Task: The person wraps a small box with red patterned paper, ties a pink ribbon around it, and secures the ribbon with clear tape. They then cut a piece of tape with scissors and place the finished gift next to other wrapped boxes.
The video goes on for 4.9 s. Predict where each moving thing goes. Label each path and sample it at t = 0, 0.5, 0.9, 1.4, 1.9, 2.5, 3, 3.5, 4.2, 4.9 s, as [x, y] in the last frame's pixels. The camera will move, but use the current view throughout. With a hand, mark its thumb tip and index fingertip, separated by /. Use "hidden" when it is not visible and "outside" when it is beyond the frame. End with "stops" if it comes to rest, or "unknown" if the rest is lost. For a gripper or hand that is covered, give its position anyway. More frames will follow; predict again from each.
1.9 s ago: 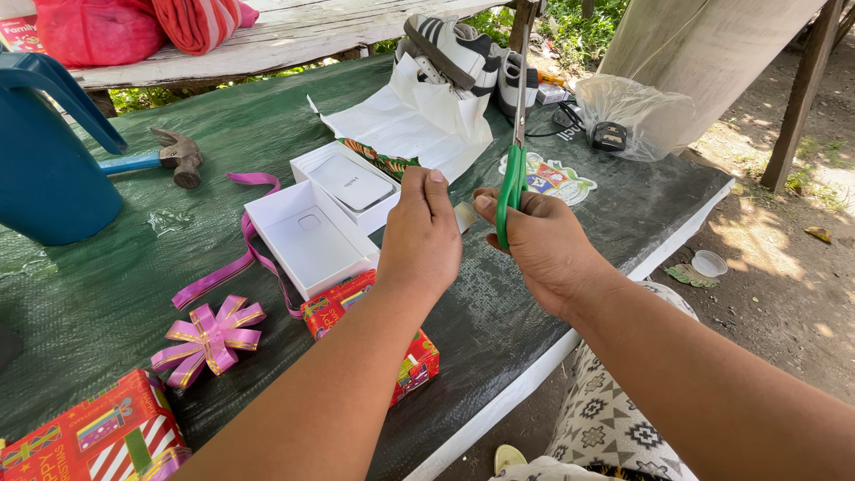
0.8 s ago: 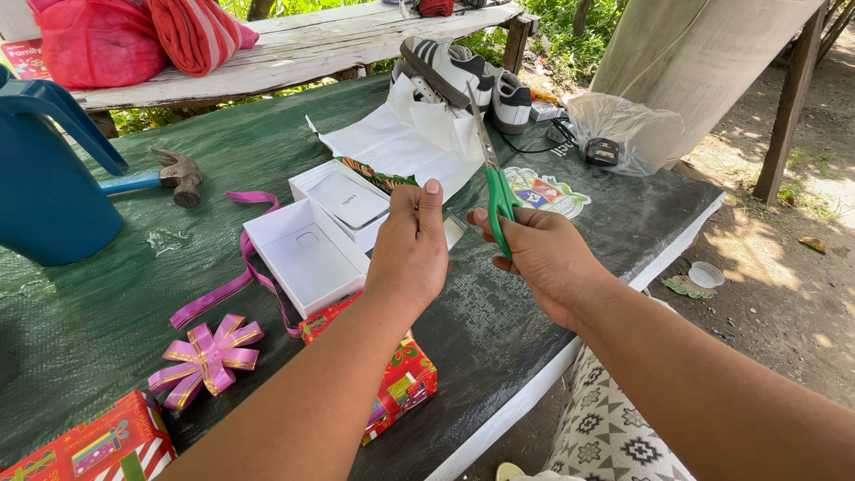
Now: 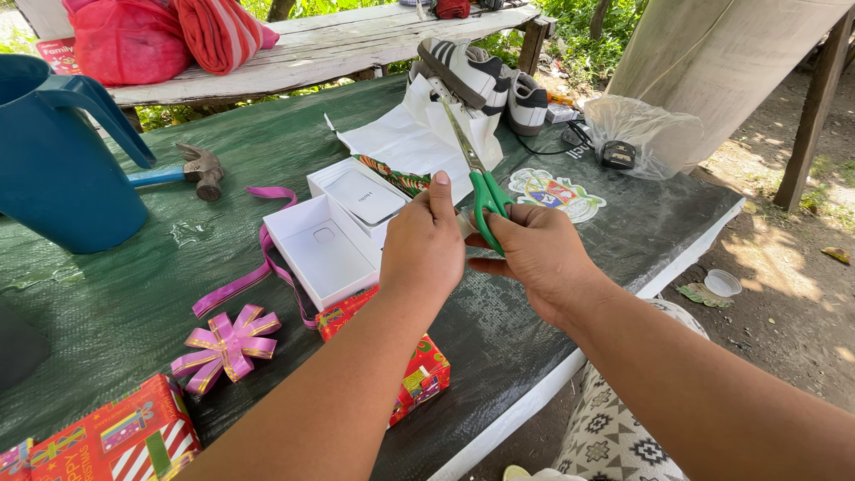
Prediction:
green-handled scissors: [478, 174] [482, 171] [498, 165] [507, 188] [494, 251] [502, 255] [507, 252] [574, 209] [499, 221] [512, 221]
roll of clear tape: [462, 228] [458, 233] [471, 254] [423, 243] [404, 237] [406, 239] [411, 246] [411, 248] [468, 266] [469, 265]
left hand: [440, 174]/[453, 218] [435, 179]/[447, 227] [476, 219]/[475, 236] [423, 210]/[437, 219] [399, 196]/[414, 218] [396, 194]/[405, 217] [402, 199]/[408, 230] [402, 199]/[408, 229] [470, 210]/[474, 270] [466, 208]/[479, 267]
right hand: [484, 206]/[470, 224] [478, 212]/[470, 227] [497, 205]/[486, 214] [524, 221]/[517, 249] [534, 280]/[551, 299] [544, 289]/[551, 305] [559, 269]/[585, 296] [565, 246]/[586, 257] [496, 251]/[487, 244] [503, 249]/[494, 247]

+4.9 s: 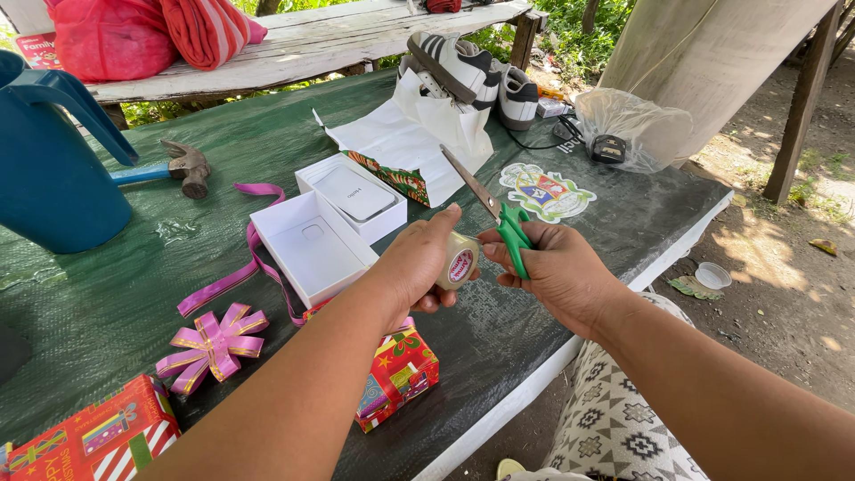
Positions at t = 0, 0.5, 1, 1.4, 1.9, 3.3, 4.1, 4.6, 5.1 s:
green-handled scissors: [500, 218] [491, 215] [520, 192] [541, 190] [478, 218] [534, 197] [561, 210] [532, 228] [504, 248]
roll of clear tape: [457, 262] [459, 264] [464, 258] [467, 248] [456, 261] [474, 259] [458, 262] [439, 253] [424, 248]
left hand: [453, 205]/[467, 264] [455, 207]/[469, 265] [462, 202]/[456, 239] [467, 211]/[449, 222] [450, 204]/[450, 239] [472, 218]/[456, 232] [451, 209]/[450, 241] [426, 194]/[447, 231] [403, 187]/[435, 221]
right hand: [491, 246]/[483, 244] [488, 246]/[483, 240] [493, 238]/[483, 239] [497, 230]/[491, 238] [492, 250]/[481, 241] [497, 233]/[497, 252] [516, 249]/[517, 279] [528, 248]/[544, 309] [561, 242]/[588, 315]

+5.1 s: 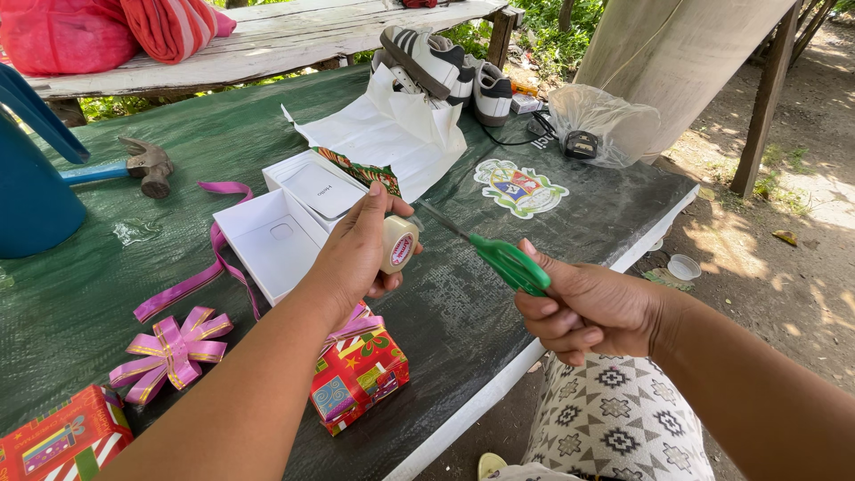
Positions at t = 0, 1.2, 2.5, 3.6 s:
green-handled scissors: [478, 243] [467, 253] [478, 244] [513, 172]
roll of clear tape: [398, 244] [392, 230] [399, 222] [456, 249]
left hand: [375, 182]/[410, 217] [368, 169]/[385, 193] [382, 159]/[393, 184] [454, 193]/[455, 217]
right hand: [535, 236]/[562, 309] [515, 283]/[557, 317] [515, 278]/[566, 305] [479, 230]/[485, 243]

